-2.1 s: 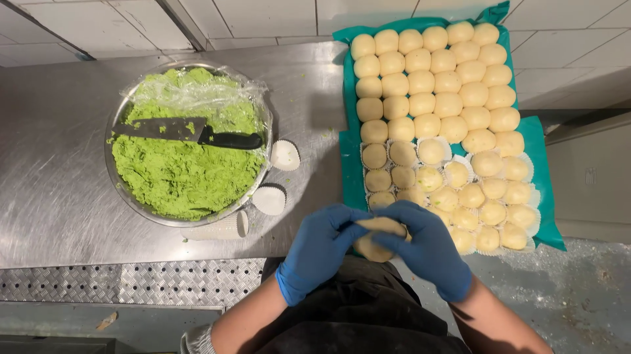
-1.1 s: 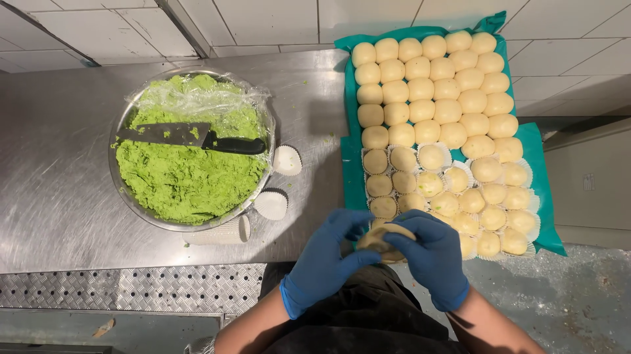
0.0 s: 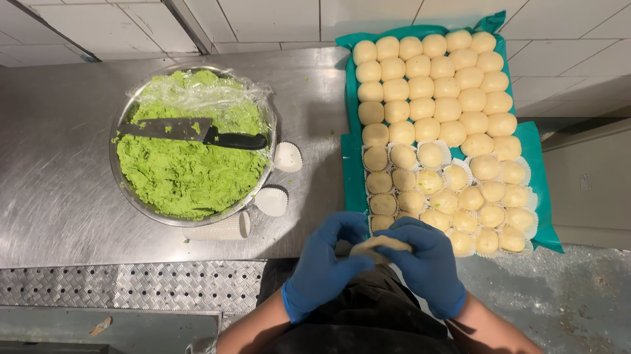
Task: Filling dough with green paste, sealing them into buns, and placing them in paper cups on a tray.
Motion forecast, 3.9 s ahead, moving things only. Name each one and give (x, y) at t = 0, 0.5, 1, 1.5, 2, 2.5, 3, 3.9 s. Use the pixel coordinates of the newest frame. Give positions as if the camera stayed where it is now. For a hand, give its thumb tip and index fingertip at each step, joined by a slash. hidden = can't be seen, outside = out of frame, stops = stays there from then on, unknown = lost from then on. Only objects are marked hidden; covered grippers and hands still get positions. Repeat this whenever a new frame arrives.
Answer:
dough piece for a filled bun: (380, 247) (372, 244) (251, 241) (148, 250) (130, 243) (128, 246) (123, 240) (116, 251)
black-handled knife: (192, 133) (192, 133) (192, 133) (187, 133) (184, 152) (192, 155) (202, 122) (211, 123)
left hand: (370, 253)/(364, 235) (354, 261)/(350, 235) (230, 261)/(249, 210) (120, 248)/(150, 232) (95, 246)/(130, 230) (91, 250)/(126, 236) (88, 241)/(124, 227) (81, 255)/(117, 235)
right hand: (383, 251)/(382, 239) (378, 245)/(376, 232) (272, 236)/(269, 223) (244, 152)/(228, 127) (221, 150)/(229, 136) (214, 156)/(226, 146) (248, 157)/(237, 138) (135, 175)/(133, 150)

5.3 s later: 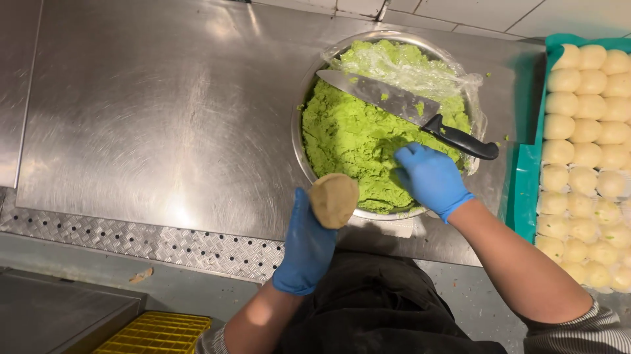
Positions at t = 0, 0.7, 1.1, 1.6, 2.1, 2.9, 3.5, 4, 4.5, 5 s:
dough piece for a filled bun: (333, 200) (353, 198) (362, 216) (361, 185) (347, 182) (416, 230) (551, 279) outside outside outside
portion of green paste: hidden (354, 194) (361, 213) (365, 185) (347, 177) (418, 227) (554, 278) outside outside outside
left hand: (295, 193)/(329, 179) (352, 193)/(358, 176) (361, 210)/(368, 190) (347, 194)/(356, 165) (335, 186)/(343, 164) (410, 226)/(421, 209) (563, 284)/(567, 269) outside outside outside
right hand: (393, 174)/(400, 161) (368, 206)/(367, 180) (396, 222)/(388, 202) (368, 215)/(383, 184) (384, 198)/(383, 186) (448, 251)/(447, 237) (586, 294)/(591, 280) outside outside outside

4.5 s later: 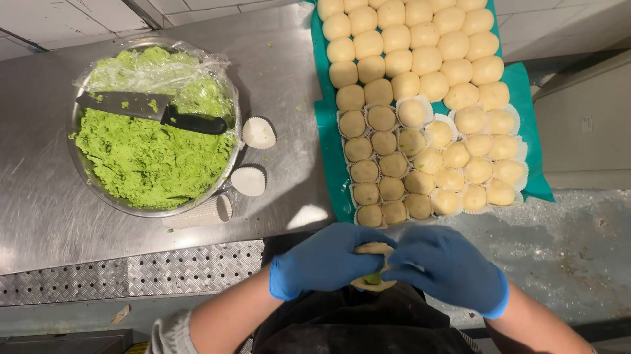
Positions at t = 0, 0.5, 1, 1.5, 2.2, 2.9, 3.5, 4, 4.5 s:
dough piece for a filled bun: (374, 266) (390, 230) (399, 248) (406, 242) (403, 247) (401, 247) (402, 253) (408, 262) (400, 262)
portion of green paste: (373, 276) (393, 229) (396, 254) (408, 236) hidden hidden hidden hidden hidden
left hand: (380, 265)/(400, 251) (390, 222)/(404, 194) (401, 244)/(419, 209) (405, 240)/(426, 222) (406, 243)/(426, 229) (406, 251)/(427, 233) (377, 208)/(430, 214) (375, 198)/(443, 203) (383, 212)/(419, 193)
right hand: (393, 279)/(394, 255) (413, 231)/(412, 216) (417, 249)/(418, 231) (415, 262)/(421, 238) (415, 269)/(414, 252) (410, 272)/(416, 255) (402, 276)/(422, 237) (409, 266)/(424, 252) (409, 256)/(421, 251)

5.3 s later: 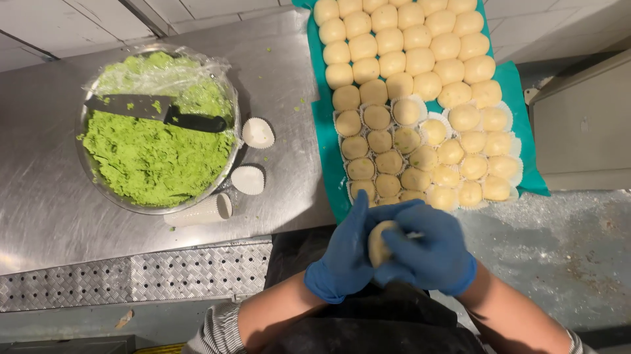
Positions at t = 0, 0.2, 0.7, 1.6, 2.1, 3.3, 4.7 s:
dough piece for a filled bun: (383, 243) (389, 237) (390, 231) (365, 223) (349, 224) (381, 261) (312, 209)
left hand: (370, 206)/(416, 211) (369, 210)/(405, 192) (388, 234)/(394, 188) (365, 206)/(398, 198) (336, 194)/(376, 191) (360, 227)/(397, 200) (273, 150)/(272, 153)
right hand: (373, 275)/(385, 236) (390, 235)/(400, 233) (394, 233)/(410, 229) (442, 236)/(450, 201) (470, 215)/(462, 191) (371, 286)/(389, 258) (307, 211)/(308, 199)

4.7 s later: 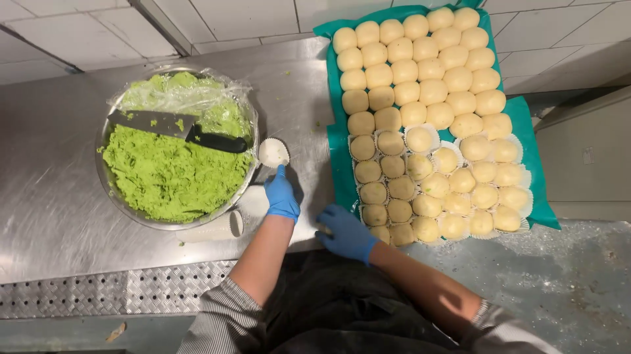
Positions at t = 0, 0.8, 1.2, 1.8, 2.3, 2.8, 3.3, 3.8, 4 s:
dough piece for a filled bun: (324, 229) (325, 214) stops
small stack of white paper cups: (273, 152) (284, 150) (304, 178) (378, 210) (384, 239) (371, 237) (348, 214) (303, 168) (294, 176)
left hand: (284, 166)/(282, 169) (284, 161)/(284, 156) (293, 188)/(294, 184) (352, 219)/(363, 184) (362, 232)/(375, 202) (359, 229)/(370, 204) (339, 207)/(349, 187) (300, 164)/(297, 149) (286, 170)/(292, 160)
right hand: (318, 231)/(319, 219) (440, 158)/(440, 151) (443, 154)/(444, 150) (388, 222)/(386, 190) (399, 244)/(391, 216) (390, 252)/(384, 222) (362, 214)/(356, 203) (315, 150)/(317, 145) (325, 197)/(327, 188)

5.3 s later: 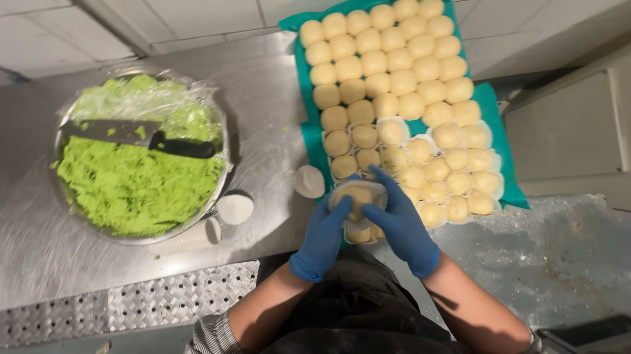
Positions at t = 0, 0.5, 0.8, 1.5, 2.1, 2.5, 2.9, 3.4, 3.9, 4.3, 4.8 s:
dough piece for a filled bun: (357, 201) (434, 110) (413, 124) (412, 122) (419, 129) stops
single white paper cup: (359, 204) hidden hidden hidden (422, 127) stops
round dough ball: (437, 114) (437, 114) (437, 114) (437, 114) (434, 110) (430, 111) (443, 146) (365, 201) (350, 216) (342, 217) (360, 208)
left hand: (344, 197)/(354, 181) (346, 203)/(348, 186) (330, 204)/(334, 190) (325, 201)/(333, 190) (316, 205)/(326, 194) (307, 209)/(318, 196) (348, 201)/(357, 189) (355, 197)/(366, 181) (339, 210)/(347, 193) (329, 213)/(340, 198) (358, 214)/(350, 175)
right hand: (367, 206)/(375, 170) (415, 118)/(420, 107) (404, 134)/(405, 118) (402, 142)/(397, 128) (421, 116)/(434, 110) (420, 123)/(434, 100) (421, 156)/(440, 138) (435, 151)/(436, 137) (443, 132)/(435, 120) (439, 138)/(435, 130) (373, 210)/(370, 185)

